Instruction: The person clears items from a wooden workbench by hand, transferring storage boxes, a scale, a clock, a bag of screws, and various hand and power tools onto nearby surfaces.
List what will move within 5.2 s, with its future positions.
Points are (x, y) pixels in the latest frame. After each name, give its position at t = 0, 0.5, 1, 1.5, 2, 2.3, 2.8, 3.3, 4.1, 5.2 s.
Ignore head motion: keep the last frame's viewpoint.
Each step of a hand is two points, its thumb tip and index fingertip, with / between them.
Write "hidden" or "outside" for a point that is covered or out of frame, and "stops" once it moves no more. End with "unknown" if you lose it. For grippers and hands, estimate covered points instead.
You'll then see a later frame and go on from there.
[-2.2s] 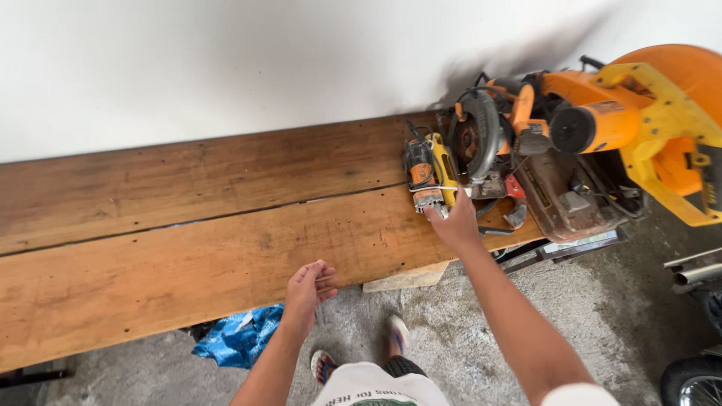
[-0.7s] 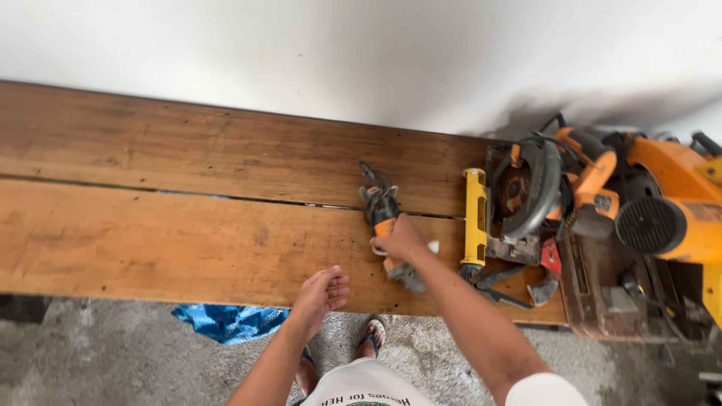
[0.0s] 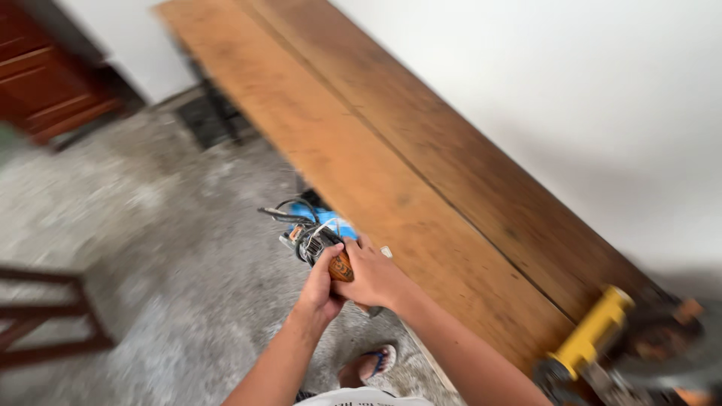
orange and gray corded trim router: (336, 262) (123, 388) outside outside outside outside outside outside outside outside
left hand: (340, 246)/(355, 247) (97, 364)/(129, 352) outside outside outside outside outside outside outside outside
right hand: (334, 286)/(348, 236) (207, 334)/(208, 326) (49, 398)/outside outside outside (15, 267)/(29, 273) outside/(2, 284) outside outside outside

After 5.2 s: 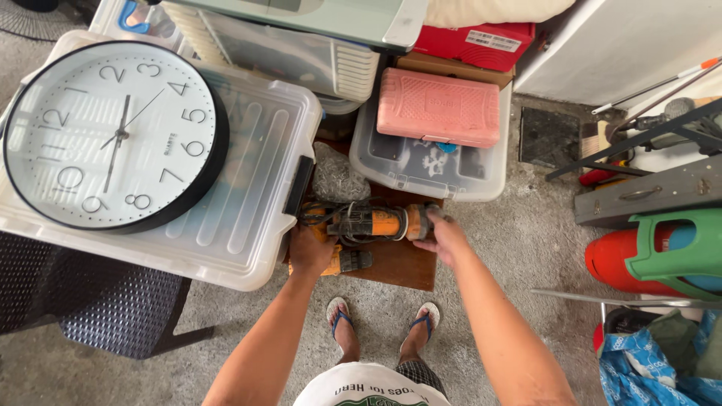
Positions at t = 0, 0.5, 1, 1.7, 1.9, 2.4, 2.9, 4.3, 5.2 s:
orange and gray corded trim router: (384, 223) (387, 221) (397, 240) stops
orange cordless drill: (334, 257) (336, 254) (319, 264) stops
yellow caulking gun: hidden hidden hidden outside outside outside outside outside (413, 312)
left hand: (337, 237)/(307, 216) (329, 237)/(303, 223) (386, 232)/(377, 212) (577, 405)/(572, 394) outside outside outside outside (407, 287)/(418, 274)
right hand: (430, 210)/(423, 213) (428, 208)/(437, 213) (486, 255)/(487, 249) outside outside outside outside outside (506, 330)/(496, 309)

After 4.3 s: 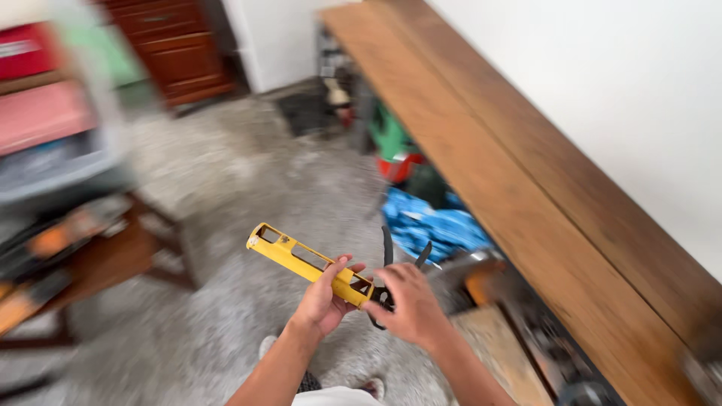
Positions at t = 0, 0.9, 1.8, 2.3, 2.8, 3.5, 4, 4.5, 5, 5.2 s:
yellow caulking gun: (322, 271) (7, 273) (51, 131) (48, 130) (7, 145) stops
left hand: (342, 261)/(348, 257) (31, 259)/(65, 248) (49, 155)/(63, 180) (38, 160)/(65, 179) (51, 180)/(75, 188) (276, 208)/(286, 217) (449, 291)/(450, 299) (576, 300)/(570, 303) (655, 299)/(645, 304) (692, 315)/(680, 318)
right hand: (367, 308)/(374, 274) (165, 239)/(168, 233) (154, 119)/(158, 111) (159, 115)/(176, 114) (222, 146)/(232, 147) (416, 273)/(404, 272) outside outside outside outside

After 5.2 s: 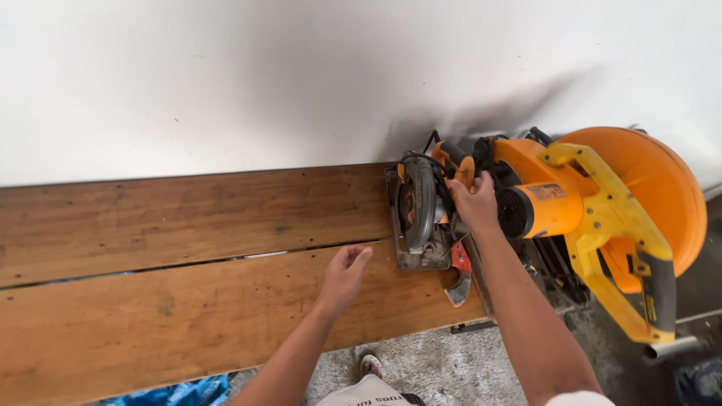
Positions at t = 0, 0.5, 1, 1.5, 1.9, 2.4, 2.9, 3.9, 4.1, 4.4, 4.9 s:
orange and gray circular saw: (438, 203) (433, 192) (400, 218) outside outside outside outside hidden hidden outside outside
left hand: (367, 251)/(367, 251) (424, 211)/(407, 203) (398, 240)/(379, 239) outside outside outside outside outside outside outside outside
right hand: (454, 180)/(485, 171) (441, 169)/(443, 168) (408, 193)/(409, 192) (246, 392)/(244, 374) outside outside unknown

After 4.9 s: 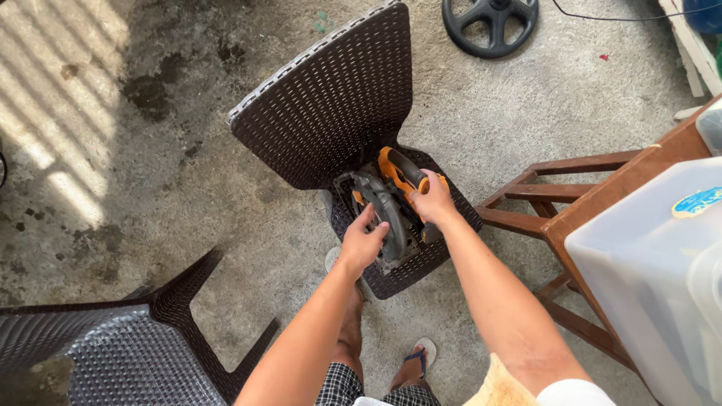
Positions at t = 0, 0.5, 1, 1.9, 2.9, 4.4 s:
orange and gray circular saw: (395, 205) (394, 201) (369, 204) stops
left hand: (384, 222)/(369, 201) (370, 224)/(355, 206) (423, 316)/(415, 281) outside outside outside
right hand: (410, 192)/(421, 168) (442, 232)/(458, 206) (625, 383)/(611, 346) outside outside outside

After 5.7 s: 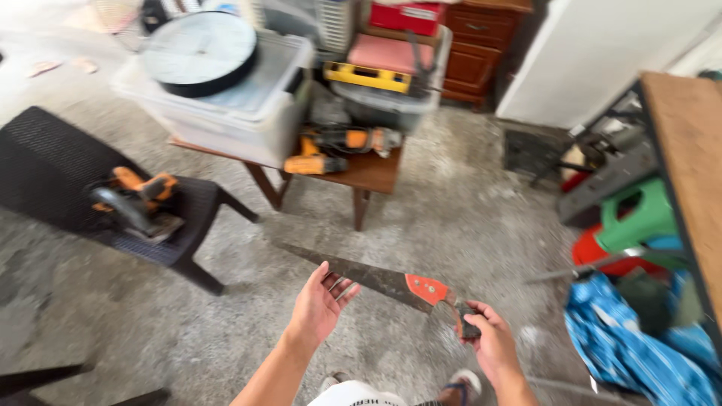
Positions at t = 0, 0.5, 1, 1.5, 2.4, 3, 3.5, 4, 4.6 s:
hand saw with red and black handle: (395, 284) (314, 192) (296, 89) (298, 73) (278, 39) (278, 39) hidden hidden hidden
left hand: (326, 264)/(334, 270) (256, 207)/(267, 211) (236, 137)/(247, 135) (248, 140)/(251, 138) (228, 87)/(226, 85) (280, 91)/(293, 94) (392, 186)/(401, 194) (527, 376)/(532, 389) outside
right hand: (470, 316)/(465, 304) (405, 207)/(401, 200) (370, 77)/(368, 76) (347, 51)/(348, 51) (350, 51)/(347, 55) (417, 132)/(401, 133) (499, 347)/(484, 323) outside outside

